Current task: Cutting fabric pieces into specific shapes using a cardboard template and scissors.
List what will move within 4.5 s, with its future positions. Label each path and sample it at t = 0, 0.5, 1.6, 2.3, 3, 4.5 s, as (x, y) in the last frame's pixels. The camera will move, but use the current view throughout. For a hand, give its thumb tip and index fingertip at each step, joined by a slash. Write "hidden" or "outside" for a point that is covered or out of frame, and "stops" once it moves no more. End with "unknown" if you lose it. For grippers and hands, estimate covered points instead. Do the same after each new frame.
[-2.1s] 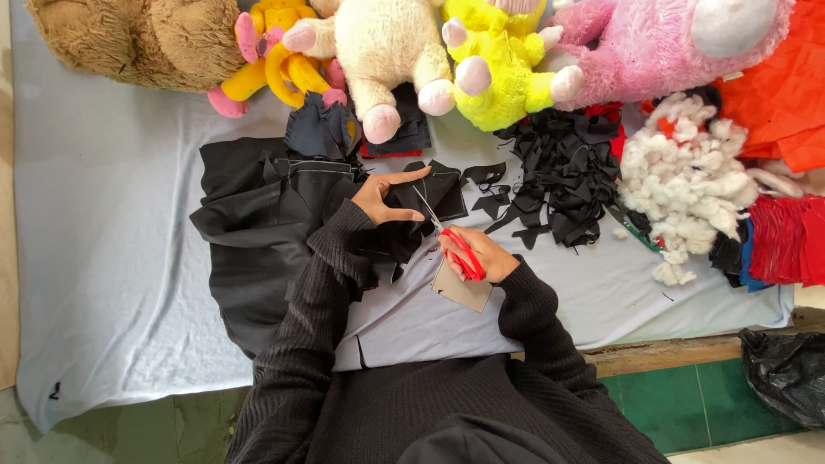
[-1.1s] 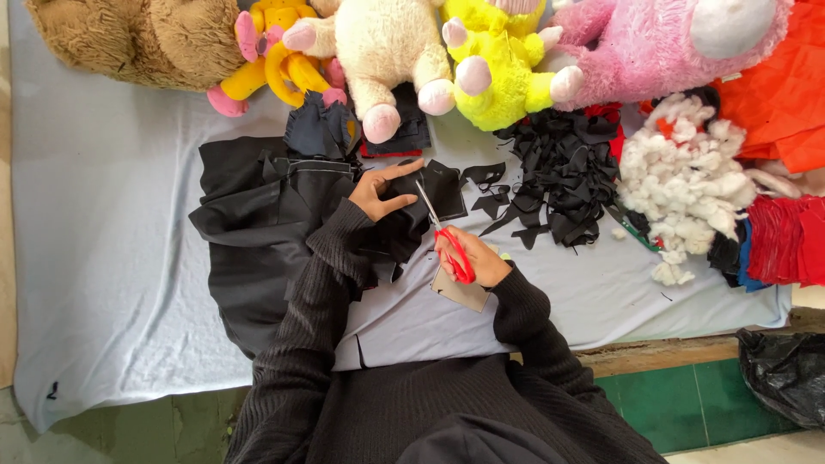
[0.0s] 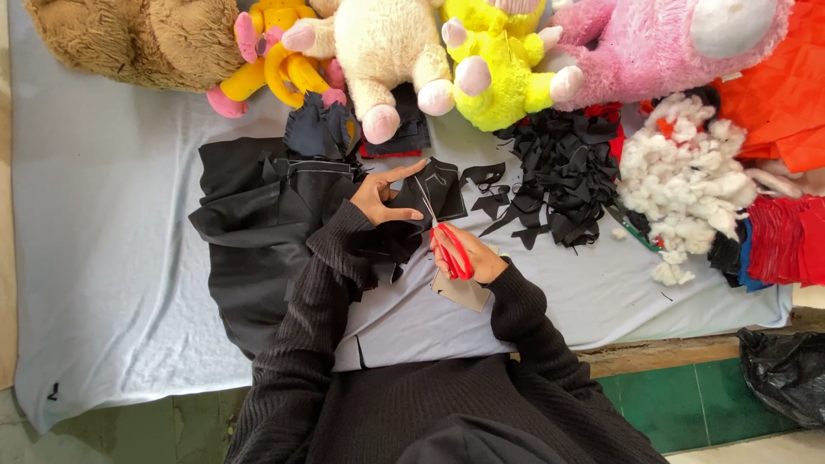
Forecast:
red-handled scissors: (442, 236) (442, 235) (442, 233) (456, 225) (501, 203) (472, 218)
small chalk-outlined black fabric piece: (432, 191) (432, 190) (435, 189) (432, 186) (450, 171) (424, 224)
left hand: (416, 215)/(421, 163) (417, 216)/(421, 162) (416, 205)/(419, 150) (415, 190)/(427, 171) (446, 182)/(447, 142) (432, 220)/(438, 197)
right hand: (441, 231)/(433, 244) (441, 227)/(435, 244) (438, 230)/(432, 242) (454, 219)/(447, 231) (473, 206)/(482, 197) (451, 237)/(460, 208)

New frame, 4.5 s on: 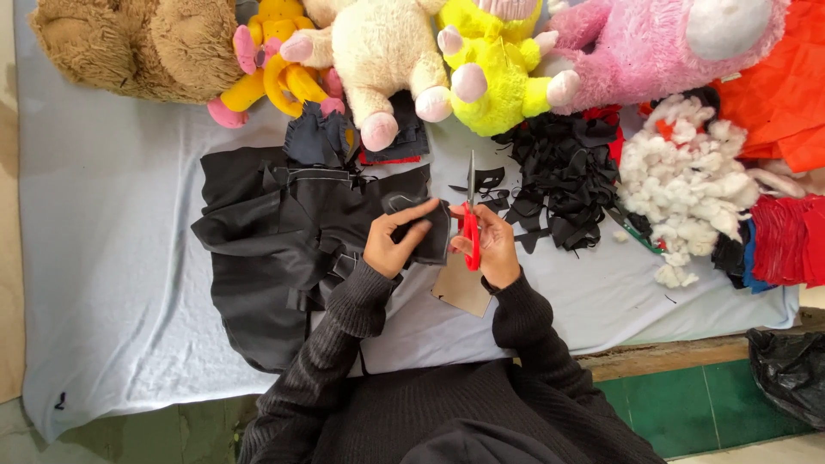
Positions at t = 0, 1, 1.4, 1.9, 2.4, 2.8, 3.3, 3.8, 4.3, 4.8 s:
red-handled scissors: (470, 222) (457, 267) stops
small chalk-outlined black fabric piece: (423, 228) (411, 196) (410, 197) (410, 197) (410, 196) (409, 195) (410, 195) (409, 196) (410, 196) (414, 201)
left hand: (431, 224)/(436, 201) (439, 212)/(411, 163) (438, 215)/(409, 166) (435, 214)/(407, 165) (435, 213)/(406, 165) (434, 213)/(404, 164) (434, 213)/(405, 164) (436, 214)/(406, 166) (435, 213)/(406, 165) (441, 222)/(414, 174)
right hand: (450, 240)/(459, 212) (463, 299)/(439, 272) (456, 275)/(440, 271) (454, 270)/(444, 276) (453, 271)/(443, 275) (452, 271)/(446, 275) (450, 272)/(448, 281) (447, 271)/(448, 282) (448, 270)/(449, 278) (451, 278)/(442, 266)

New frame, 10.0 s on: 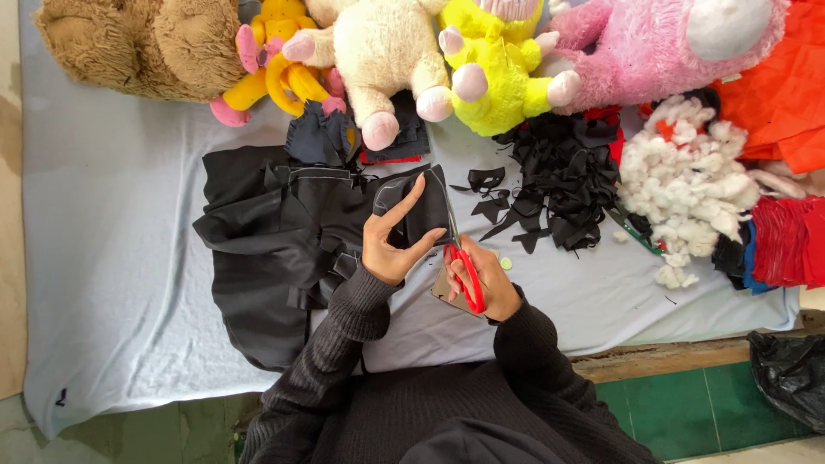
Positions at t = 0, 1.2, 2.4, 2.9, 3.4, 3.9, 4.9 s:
left hand: (447, 233)/(424, 182) (436, 224)/(422, 183) (446, 232)/(430, 187) (445, 231)/(430, 186) (429, 219)/(418, 189) (435, 221)/(417, 184) (441, 228)/(427, 188)
right hand: (454, 258)/(446, 265) (449, 272)/(444, 263) (456, 258)/(445, 265) (455, 255)/(447, 265) (452, 265)/(446, 268) (450, 268)/(446, 272) (455, 276)/(441, 265)

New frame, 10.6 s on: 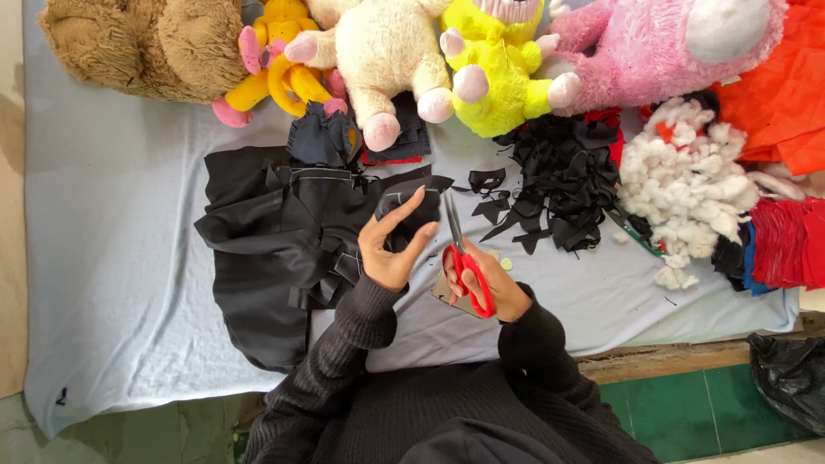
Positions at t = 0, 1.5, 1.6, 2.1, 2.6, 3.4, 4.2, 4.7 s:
red-handled scissors: (463, 259) (482, 262) (482, 262) (482, 260) (483, 260) (482, 260) (472, 245) (458, 259)
small chalk-outlined black fabric piece: (411, 214) (415, 226) (415, 226) (415, 225) (417, 225) (417, 225) (402, 191) (415, 193)
left hand: (437, 228)/(422, 194) (428, 245)/(437, 199) (428, 246)/(438, 198) (430, 244)/(438, 195) (431, 246)/(443, 197) (430, 247)/(442, 198) (375, 194)/(382, 170) (399, 202)/(402, 173)
right hand: (460, 270)/(445, 266) (474, 270)/(480, 280) (474, 270)/(480, 279) (474, 268)/(479, 276) (474, 269)/(480, 276) (476, 272)/(486, 277) (466, 243)/(465, 262) (449, 258)/(451, 277)

